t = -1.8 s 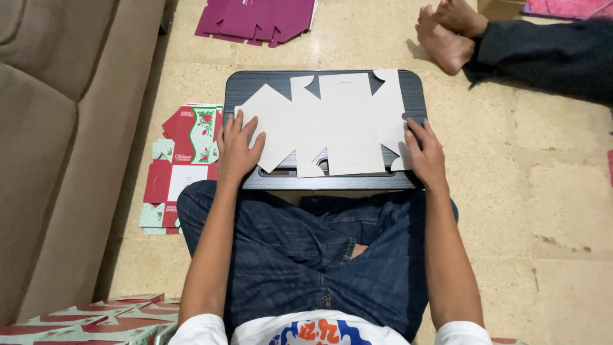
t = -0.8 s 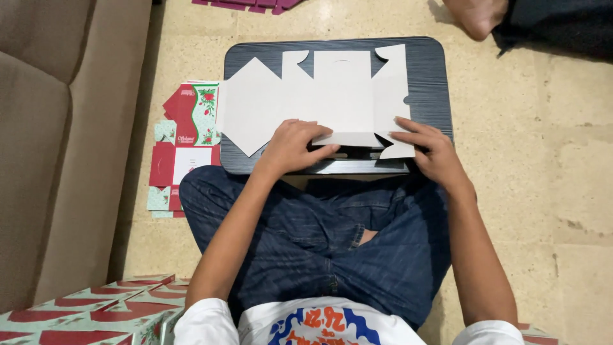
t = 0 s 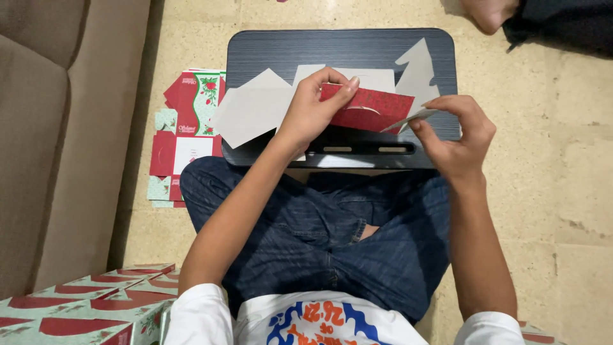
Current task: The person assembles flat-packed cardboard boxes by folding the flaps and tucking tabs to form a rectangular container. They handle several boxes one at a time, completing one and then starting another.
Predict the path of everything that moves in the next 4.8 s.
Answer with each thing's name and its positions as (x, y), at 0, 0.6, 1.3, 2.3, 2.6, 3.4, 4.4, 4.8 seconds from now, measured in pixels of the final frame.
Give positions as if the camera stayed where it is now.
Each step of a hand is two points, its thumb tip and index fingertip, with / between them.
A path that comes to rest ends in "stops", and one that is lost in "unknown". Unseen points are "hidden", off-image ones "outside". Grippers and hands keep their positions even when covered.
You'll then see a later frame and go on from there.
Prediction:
red and green floral cardboard box: (340, 101) (352, 91) (342, 91) (398, 91) (427, 76) (363, 87) (347, 82) (366, 80)
left hand: (359, 84)/(355, 89) (385, 82)/(375, 94) (403, 83)/(387, 39) (352, 186)/(323, 193) (383, 174)/(334, 92) (320, 114)/(334, 120) (341, 170)/(336, 129) (353, 146)/(347, 125)
right hand: (412, 117)/(432, 104) (429, 103)/(450, 80) (404, 114)/(402, 108) (484, 116)/(458, 86) (385, 153)/(375, 115) (408, 142)/(410, 128) (415, 165)/(474, 99) (417, 171)/(503, 107)

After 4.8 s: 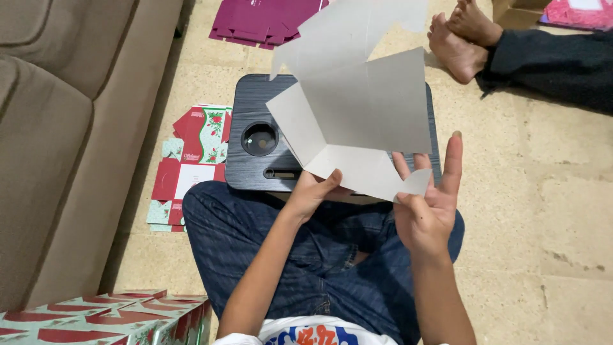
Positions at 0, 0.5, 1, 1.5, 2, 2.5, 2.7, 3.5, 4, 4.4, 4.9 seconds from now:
red and green floral cardboard box: (354, 115) (359, 124) (352, 126) (351, 149) (357, 161) (351, 162) (350, 165) (368, 154) (334, 114) (348, 136) (353, 137)
left hand: (344, 170)/(339, 153) (346, 140)/(354, 145) (367, 179)/(351, 147) (372, 203)/(359, 169) (371, 196)/(366, 179) (378, 200)/(359, 178) (369, 199)/(361, 179) (372, 204)/(366, 185) (329, 158)/(331, 157) (317, 161)/(322, 145) (303, 149)/(306, 152)
right hand: (399, 191)/(464, 137) (376, 193)/(356, 171) (407, 203)/(425, 171) (397, 214)/(393, 186) (408, 200)/(418, 200) (399, 189)/(407, 185) (392, 191)/(404, 187) (394, 197)/(389, 175) (360, 218)/(350, 218) (382, 209)/(390, 197) (409, 181)/(397, 166)

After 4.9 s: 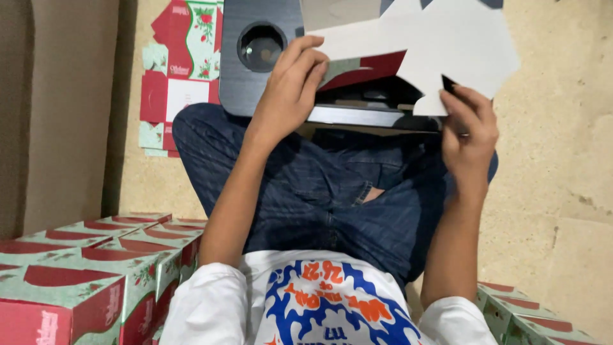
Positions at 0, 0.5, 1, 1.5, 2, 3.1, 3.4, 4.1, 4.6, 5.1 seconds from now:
red and green floral cardboard box: (393, 48) (394, 61) (396, 53) (390, 56) (414, 102) (403, 102) (401, 106) (497, 88) (388, 52) (378, 53)
left hand: (321, 64)/(326, 70) (350, 71)/(354, 67) (361, 84)/(362, 84) (365, 92)/(370, 64) (395, 102)/(403, 76) (375, 161)/(372, 116) (387, 166)/(384, 124) (382, 153)/(398, 134) (360, 150)/(324, 93) (321, 62)/(311, 32)
right hand: (455, 115)/(445, 94) (427, 81)/(444, 67) (409, 83)/(409, 71) (405, 112)/(431, 78) (417, 153)/(428, 126) (427, 164)/(435, 176) (408, 163)/(409, 179) (394, 145)/(409, 133) (394, 121)/(391, 121) (331, 125)/(328, 90)

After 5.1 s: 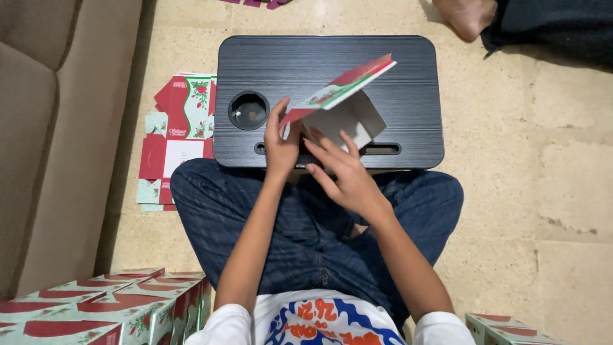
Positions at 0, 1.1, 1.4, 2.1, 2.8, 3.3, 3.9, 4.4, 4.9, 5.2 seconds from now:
red and green floral cardboard box: (340, 110) (334, 98) (333, 92) (335, 117) (341, 151) (347, 158) (348, 168) (355, 120) (346, 105) (346, 111)
left hand: (297, 119)/(287, 98) (280, 81)/(282, 63) (282, 63)/(286, 53) (303, 85)/(308, 67) (288, 98)/(302, 102) (302, 108)/(312, 111) (317, 115)/(320, 118) (313, 80)/(316, 59) (312, 77)/(322, 52) (311, 87)/(320, 66)
right hand: (307, 168)/(302, 140) (384, 70)/(405, 30) (385, 64)/(384, 44) (385, 83)/(378, 69) (411, 100)/(387, 102) (415, 108)/(399, 110) (422, 120)/(412, 123) (413, 69)/(403, 64) (405, 78)/(399, 53) (395, 96)/(384, 68)

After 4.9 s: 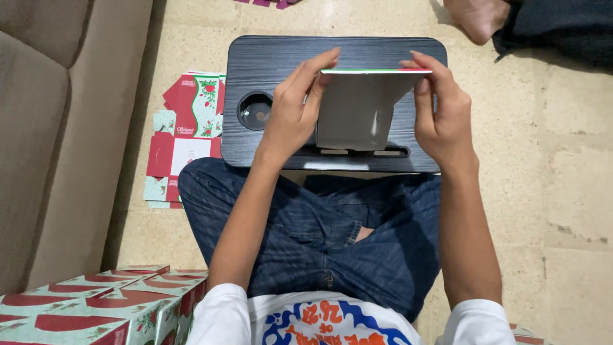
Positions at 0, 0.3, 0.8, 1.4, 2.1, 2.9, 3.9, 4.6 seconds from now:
left hand: (325, 78)/(337, 53) (323, 87)/(333, 67) (327, 103)/(335, 86) (324, 104)/(335, 87) (330, 107)/(338, 90) (326, 106)/(337, 90) (334, 148)/(337, 111) (333, 132)/(341, 123)
right hand: (421, 81)/(416, 55) (408, 99)/(398, 71) (404, 106)/(394, 85) (399, 110)/(390, 92) (403, 108)/(394, 91) (400, 114)/(390, 96) (379, 142)/(383, 110) (384, 126)/(377, 118)

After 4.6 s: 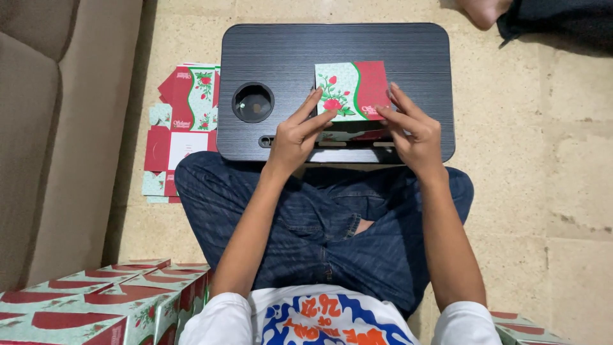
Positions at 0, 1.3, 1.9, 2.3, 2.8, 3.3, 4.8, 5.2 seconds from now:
red and green floral cardboard box: (351, 100) (349, 100) (284, 120) (393, 122) (479, 123) (510, 147) hidden hidden
left hand: (330, 123)/(338, 114) (327, 128)/(331, 113) (275, 172)/(252, 139) (363, 185)/(356, 138) (436, 181)/(435, 123) (468, 202)/(446, 120) (228, 127)/(219, 127) (229, 132)/(225, 118)
right hand: (383, 115)/(375, 108) (374, 127)/(372, 116) (367, 152)/(366, 136) (263, 196)/(262, 184) (248, 223)/(245, 211) (246, 227)/(242, 217) (442, 166)/(446, 163) (442, 167)/(449, 163)

